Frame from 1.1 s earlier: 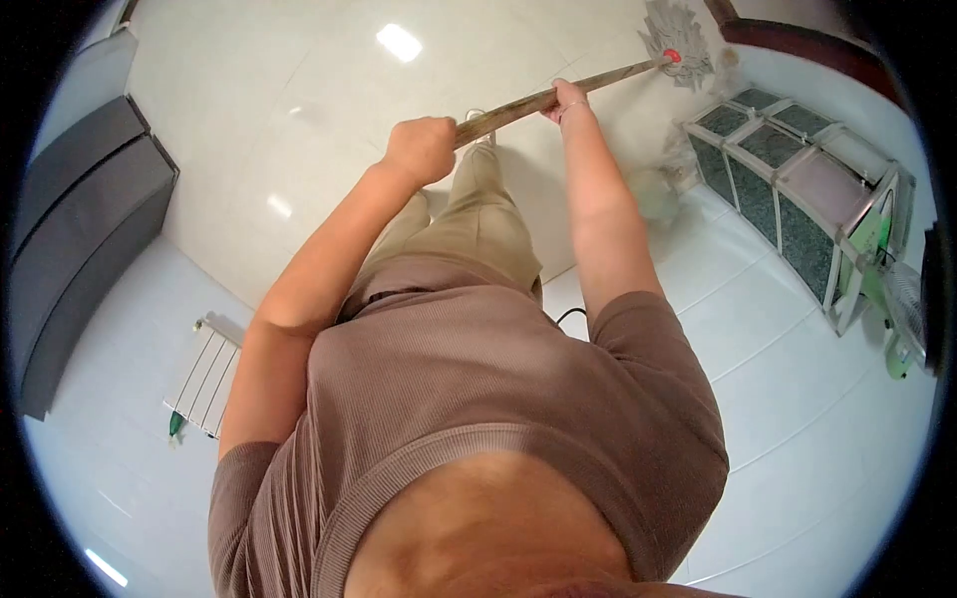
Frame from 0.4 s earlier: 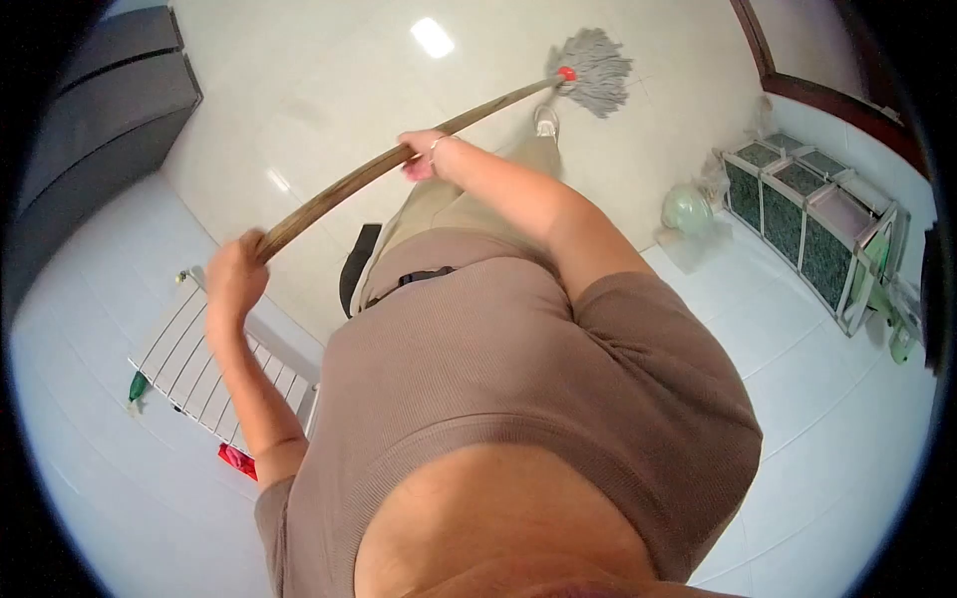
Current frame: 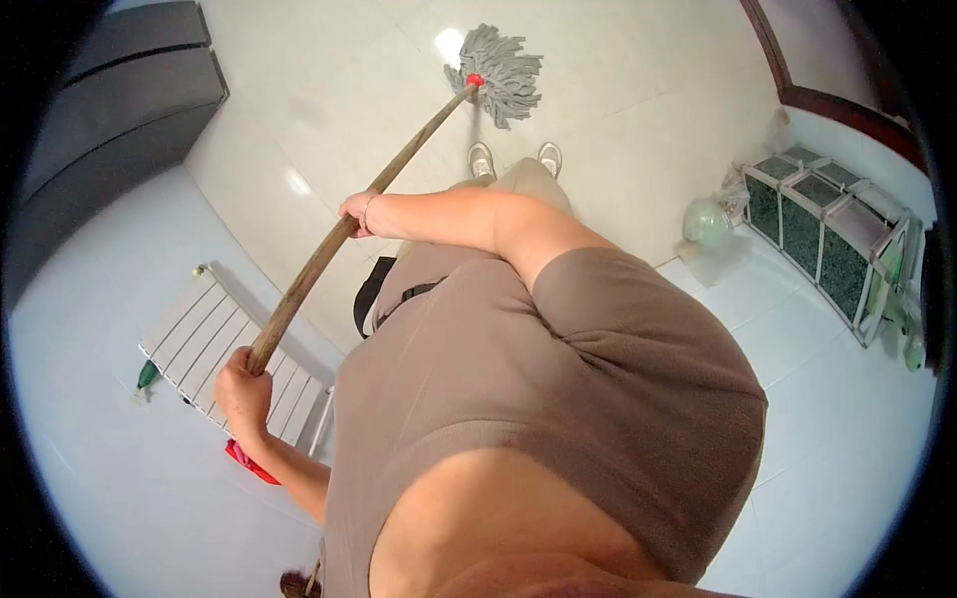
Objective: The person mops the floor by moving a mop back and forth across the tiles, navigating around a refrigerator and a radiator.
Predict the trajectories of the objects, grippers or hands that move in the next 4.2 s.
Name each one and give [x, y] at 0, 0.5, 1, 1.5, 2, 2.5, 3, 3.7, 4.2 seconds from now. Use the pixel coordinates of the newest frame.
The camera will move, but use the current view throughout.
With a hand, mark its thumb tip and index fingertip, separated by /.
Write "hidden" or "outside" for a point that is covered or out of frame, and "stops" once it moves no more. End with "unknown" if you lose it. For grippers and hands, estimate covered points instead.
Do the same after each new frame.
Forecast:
wooden-handled gray string mop: [380, 184] [516, 95] [684, 139] [574, 162] [398, 160] [441, 156] [572, 233] [544, 263] [392, 189]
left hand: [252, 366]/[250, 348] [416, 179]/[419, 166] [641, 164]/[644, 157] [473, 174]/[478, 167] [213, 271]/[221, 257] [239, 257]/[241, 247] [481, 237]/[490, 233] [460, 266]/[467, 261] [248, 193]/[261, 186]
right hand: [337, 208]/[342, 205] [509, 66]/[509, 70] [677, 114]/[675, 122] [575, 140]/[572, 140] [347, 159]/[344, 164] [397, 129]/[399, 130] [575, 191]/[571, 193] [552, 234]/[548, 236] [414, 167]/[412, 168]

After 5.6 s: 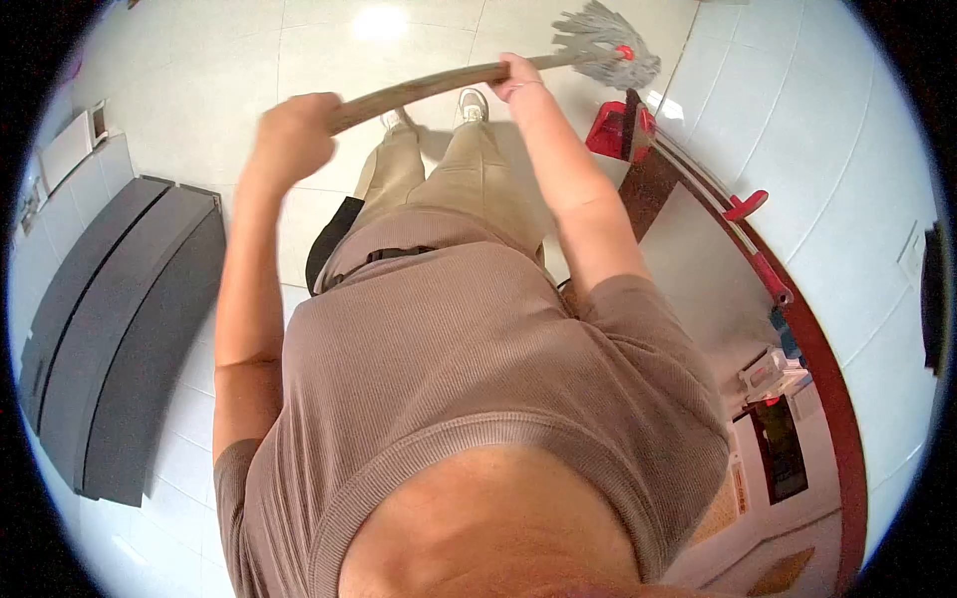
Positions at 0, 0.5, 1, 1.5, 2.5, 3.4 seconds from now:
wooden-handled gray string mop: [484, 73] [381, 89] [261, 165] [207, 204] [415, 48] [294, 127]
left hand: [317, 125]/[333, 112] [216, 179]/[231, 154] [195, 320]/[194, 301] [178, 355]/[175, 339] [294, 139]/[301, 127] [236, 234]/[236, 231]
right hand: [501, 50]/[498, 55] [407, 65]/[407, 65] [265, 169]/[271, 169] [212, 210]/[218, 205] [461, 15]/[461, 20] [334, 81]/[335, 84]

